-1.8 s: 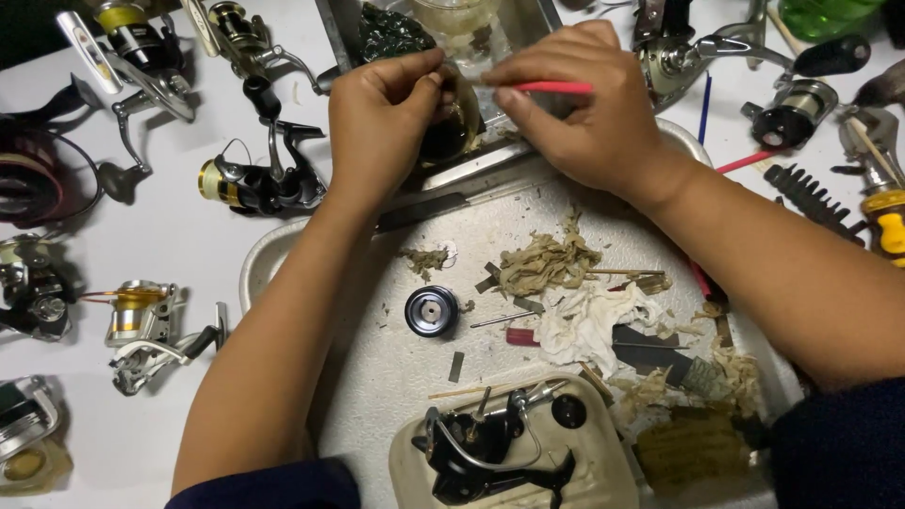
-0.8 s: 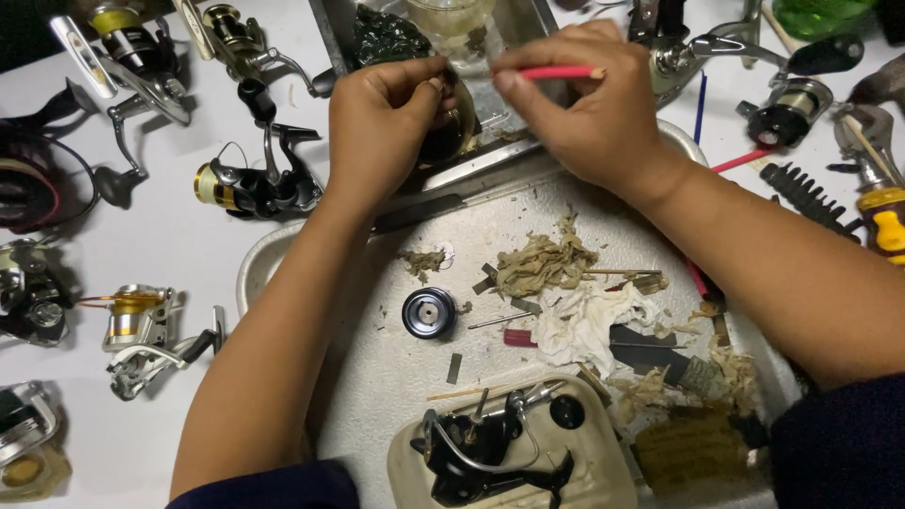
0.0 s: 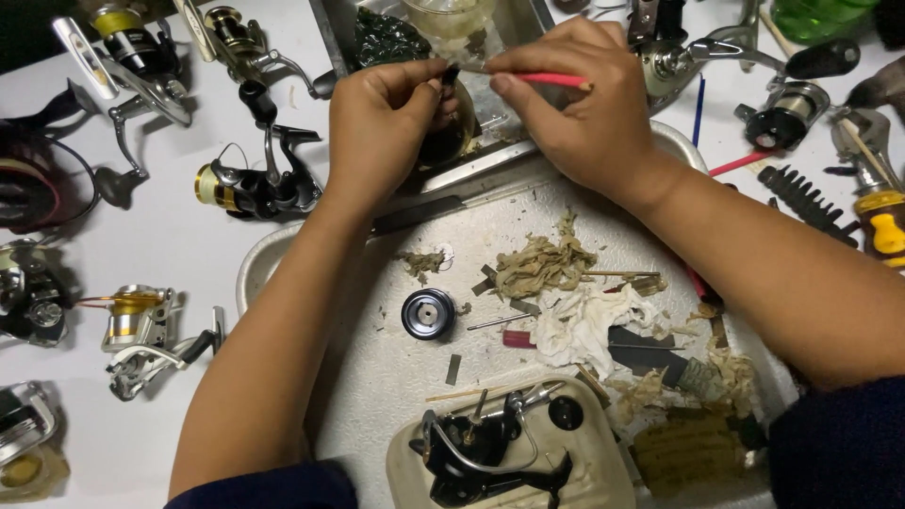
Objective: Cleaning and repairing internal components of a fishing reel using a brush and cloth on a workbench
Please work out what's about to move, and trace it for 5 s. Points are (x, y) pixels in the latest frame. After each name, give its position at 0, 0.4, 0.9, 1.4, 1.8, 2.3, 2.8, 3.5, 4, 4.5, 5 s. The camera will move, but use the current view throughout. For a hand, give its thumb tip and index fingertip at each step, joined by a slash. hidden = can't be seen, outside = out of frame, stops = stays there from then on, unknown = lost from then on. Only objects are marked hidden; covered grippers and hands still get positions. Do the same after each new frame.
red-handled small brush: (526, 76) (526, 70) (514, 108) (525, 79) (527, 72) (524, 83) (515, 107) (516, 102) (529, 70) (525, 69) (510, 113)
right hand: (496, 80)/(494, 65) (499, 72)/(498, 60) (477, 116)/(474, 105) (497, 86)/(494, 70) (499, 76)/(495, 63) (493, 87)/(490, 76) (478, 117)/(480, 107) (481, 112)/(481, 101) (499, 72)/(498, 58) (497, 71)/(495, 54) (477, 122)/(471, 114)

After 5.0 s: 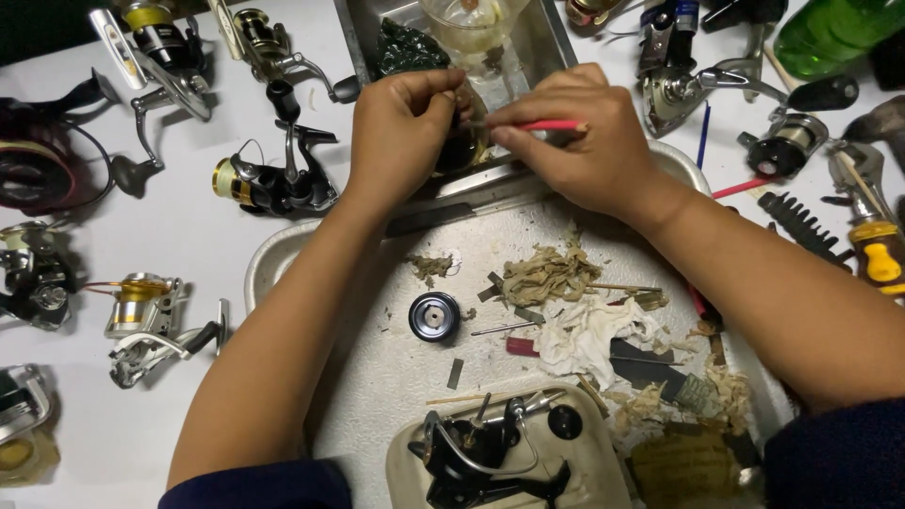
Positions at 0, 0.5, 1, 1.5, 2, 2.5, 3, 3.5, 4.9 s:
red-handled small brush: (526, 126) (545, 92) (575, 45) (570, 56) (540, 124) (560, 136) stops
stained beige crumpled cloth: (549, 273) (549, 273) (549, 273) (549, 273) (549, 273) (523, 284) (561, 178) (557, 163) (542, 166)
left hand: (447, 96)/(469, 76) (459, 92)/(469, 72) (455, 94)/(474, 77) (455, 88)/(464, 67) (465, 97)/(476, 80) (464, 101)/(485, 82) (522, 98)/(524, 82) (551, 156)/(559, 133) (537, 144)/(547, 136)
right hand: (493, 133)/(489, 125) (516, 94)/(514, 81) (552, 41)/(548, 28) (582, 65)/(567, 27) (555, 122)/(559, 116) (536, 305)/(519, 277) (562, 148)/(562, 145) (576, 130)/(571, 125) (549, 146)/(549, 130)

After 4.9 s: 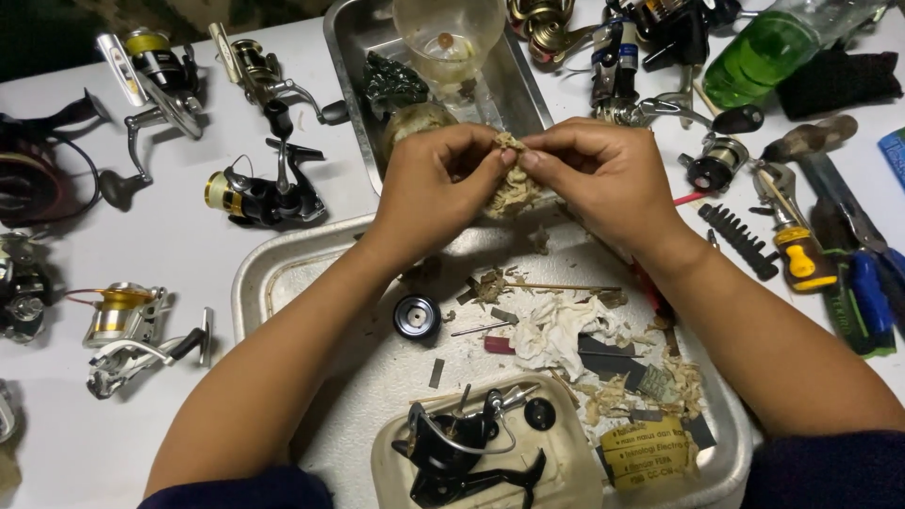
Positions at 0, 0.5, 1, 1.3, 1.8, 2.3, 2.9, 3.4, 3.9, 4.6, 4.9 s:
stained beige crumpled cloth: (512, 178) (519, 184) (516, 191) (517, 188) (525, 190) (525, 190) (522, 194) (518, 197) (512, 202) (515, 202) (512, 186)
left hand: (507, 158)/(515, 151) (512, 164)/(515, 166) (508, 160)/(513, 159) (510, 153)/(513, 161) (517, 167)/(519, 168) (512, 176)/(513, 172) (516, 178)/(515, 175) (500, 172)/(506, 168) (499, 174)/(508, 171) (506, 170)/(509, 170) (500, 156)/(498, 169)
right hand: (517, 160)/(517, 147) (528, 156)/(523, 151) (526, 171)/(521, 165) (522, 166)/(518, 170) (526, 163)/(529, 181) (528, 159)/(529, 167) (525, 157)/(522, 161) (513, 176)/(512, 180) (516, 178)/(509, 184) (520, 170)/(521, 190) (526, 158)/(519, 172)

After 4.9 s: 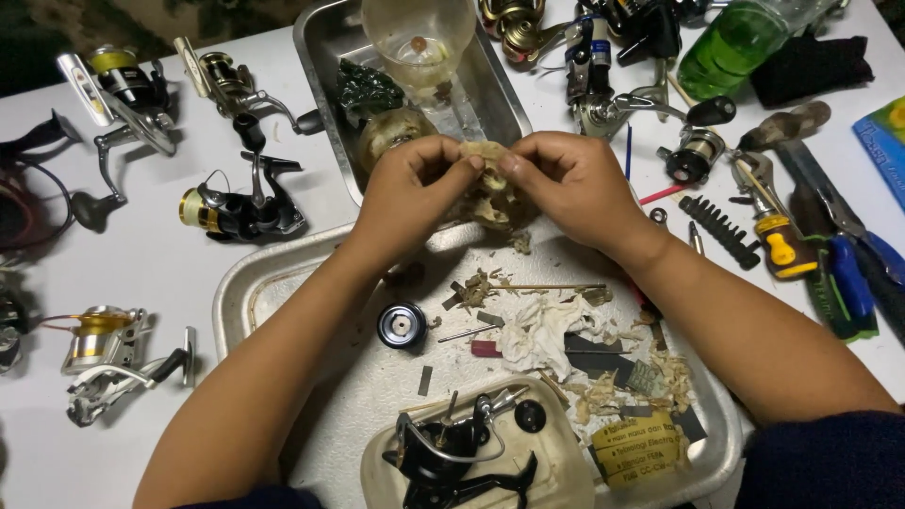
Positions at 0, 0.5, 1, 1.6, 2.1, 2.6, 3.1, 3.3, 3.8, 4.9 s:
stained beige crumpled cloth: (492, 189) (488, 184) (493, 170) (486, 170) (490, 169) (489, 176) (528, 144) (535, 135) (557, 128) (499, 201)
left hand: (477, 161)/(475, 174) (493, 168)/(483, 151) (481, 182)/(474, 130) (487, 178)/(479, 122) (480, 175)/(474, 128) (485, 180)/(476, 125) (519, 217)/(516, 153) (499, 200)/(519, 196) (497, 193)/(498, 185) (458, 209)/(497, 127)
right hand: (504, 161)/(497, 175) (501, 157)/(497, 149) (517, 138)/(512, 117) (507, 155)/(497, 144) (524, 149)/(510, 138) (499, 165)/(500, 161) (579, 110)/(573, 106) (591, 84)/(589, 88) (600, 69)/(603, 77) (515, 192)/(520, 184)

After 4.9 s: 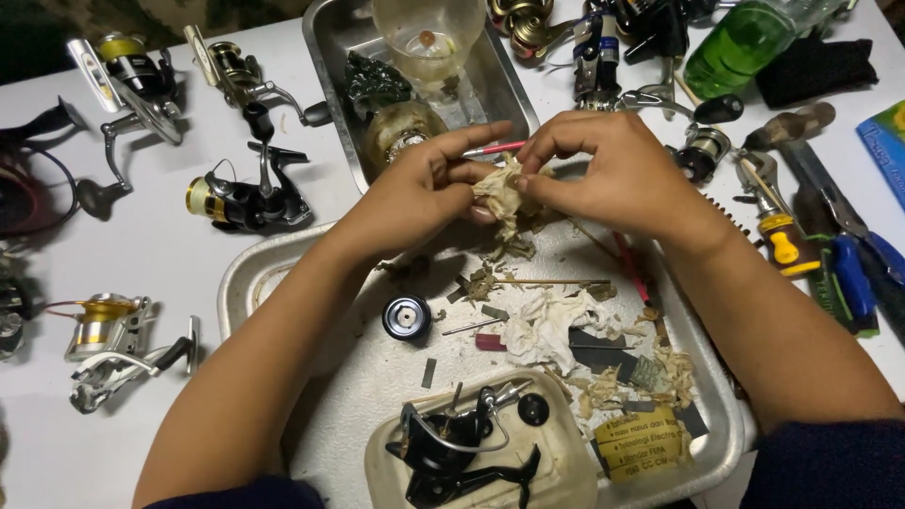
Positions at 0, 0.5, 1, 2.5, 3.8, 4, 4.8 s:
stained beige crumpled cloth: (505, 195) (505, 191) (503, 198) (503, 199) (469, 225) (478, 227) (490, 192)
left hand: (464, 202)/(505, 121) (462, 190)/(506, 118) (487, 175)/(493, 116) (494, 165)/(498, 164) (367, 97)/(438, 51) (360, 95)/(432, 47) (386, 122)/(439, 59)
right hand: (521, 186)/(526, 178) (523, 176)/(529, 168) (517, 177)/(513, 165) (507, 169)/(499, 141) (472, 233)/(469, 216) (494, 224)/(479, 222) (502, 197)/(486, 188)

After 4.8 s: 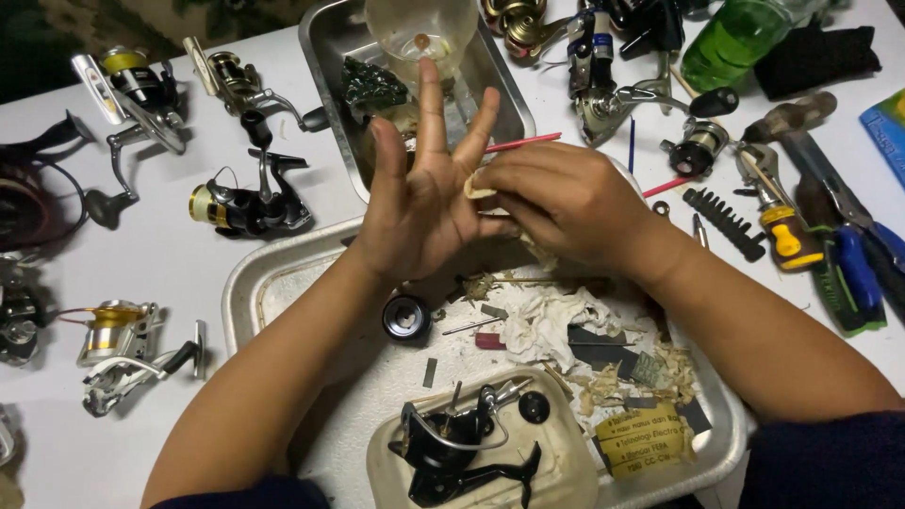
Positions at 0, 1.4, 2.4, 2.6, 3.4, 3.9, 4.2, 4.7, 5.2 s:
stained beige crumpled cloth: (484, 192) (530, 181) (518, 207) (509, 180) (508, 160) (508, 177) (503, 193) (497, 207) (495, 207)
left hand: (375, 127)/(428, 63) (514, 291)/(520, 147) (366, 133)/(306, 16) (323, 117)/(313, 25) (449, 160)/(399, 54) (496, 158)/(496, 107) (486, 156)/(484, 162) (497, 168)/(492, 171) (494, 166)/(492, 167)
right hand: (495, 197)/(479, 188) (535, 191)/(504, 167) (529, 166)/(508, 171) (523, 139)/(510, 122) (525, 140)/(524, 140) (527, 138)/(519, 135) (511, 158)/(502, 149) (507, 160)/(498, 161) (504, 163)/(501, 164)

